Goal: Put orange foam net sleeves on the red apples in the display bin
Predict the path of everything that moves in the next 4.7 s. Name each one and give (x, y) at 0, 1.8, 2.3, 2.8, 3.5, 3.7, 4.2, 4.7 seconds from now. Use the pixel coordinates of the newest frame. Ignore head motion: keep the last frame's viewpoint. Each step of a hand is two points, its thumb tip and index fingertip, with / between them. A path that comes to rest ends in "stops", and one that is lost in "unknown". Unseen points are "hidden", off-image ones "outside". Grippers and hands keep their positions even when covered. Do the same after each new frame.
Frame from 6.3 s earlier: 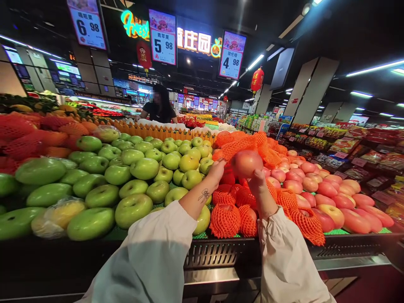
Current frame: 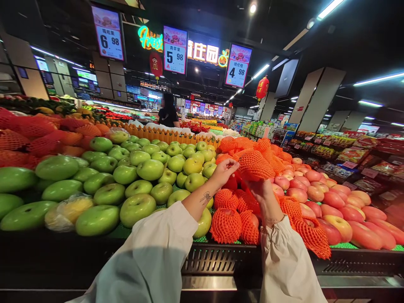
red apple: (256, 167) (235, 176) (234, 182) (247, 171) (240, 172) (229, 160) (223, 154) (232, 166)
orange foam net sleeve: (255, 165) (234, 172) (233, 178) (246, 169) (240, 170) (232, 160) (224, 153) (232, 165)
left hand: (243, 164)/(237, 167) (223, 154)/(222, 160) (232, 161)/(227, 161) (233, 170)/(231, 165) (243, 187)/(238, 158) (237, 164)/(223, 153) (234, 161)/(214, 147) (240, 169)/(225, 156)
right hand: (254, 168)/(252, 162) (234, 181)/(233, 172) (234, 186)/(237, 167) (251, 167)/(247, 163) unknown

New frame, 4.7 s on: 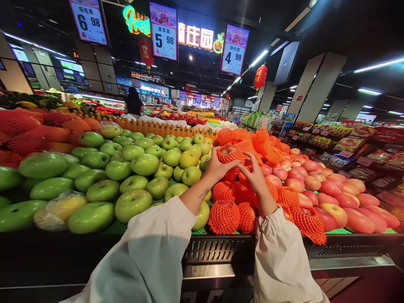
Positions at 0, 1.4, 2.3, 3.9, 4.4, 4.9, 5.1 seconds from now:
red apple: (230, 158) (238, 174) (241, 176) (241, 176) (241, 176) hidden hidden
orange foam net sleeve: (230, 157) (238, 174) (241, 176) (241, 176) (241, 176) hidden hidden
red apple: hidden hidden hidden hidden hidden (257, 142) (242, 157)
orange foam net sleeve: hidden hidden hidden hidden hidden (254, 181) (243, 185)
left hand: (238, 160)/(222, 148) (240, 166)/(235, 170) (242, 164)/(240, 160) (240, 178)/(245, 171) (240, 178)/(246, 172) (234, 155)/(238, 155) (238, 151)/(239, 151)
right hand: (238, 164)/(242, 154) (238, 166)/(250, 172) (264, 155)/(271, 155) unknown

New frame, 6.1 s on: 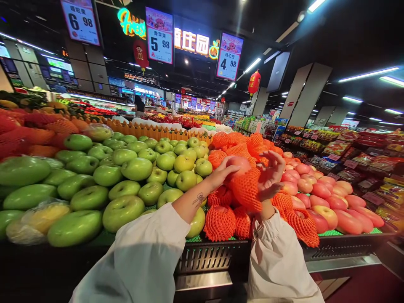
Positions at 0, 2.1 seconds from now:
orange foam net sleeve: (247, 189) (230, 162)
right hand: (281, 180)/(268, 153) (251, 163)/(242, 153)

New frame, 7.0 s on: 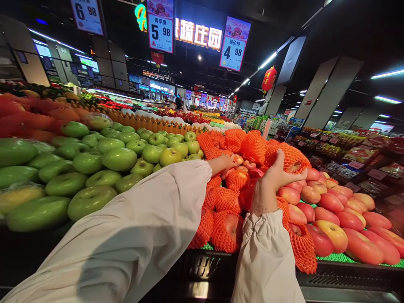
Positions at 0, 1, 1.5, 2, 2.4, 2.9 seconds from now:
red apple: (290, 162) (251, 149) stops
orange foam net sleeve: (290, 161) (251, 148) stops
red apple: (235, 161) (205, 147) (203, 157) (211, 172) (213, 171) (205, 174)
orange foam net sleeve: hidden hidden (206, 139) (206, 139) (206, 139) (196, 137)
left hand: (230, 178)/(235, 167) (211, 160)/(201, 137) (202, 172)/(202, 149) (200, 182)/(217, 163) (203, 176)/(211, 160) (197, 155)/(198, 150)
right hand: (282, 152)/(307, 159) (220, 170)/(229, 153) (223, 166)/(233, 157) unknown

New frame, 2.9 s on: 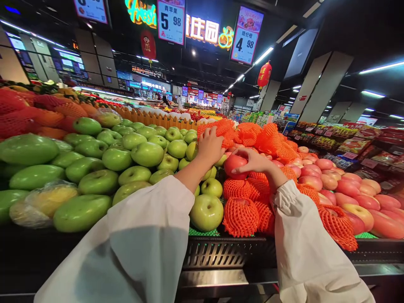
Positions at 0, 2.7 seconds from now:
orange foam net sleeve: (216, 130) (241, 154)
left hand: (224, 148)/(222, 143) (229, 123)/(243, 134)
right hand: (234, 171)/(233, 158) (243, 145)/(246, 143)

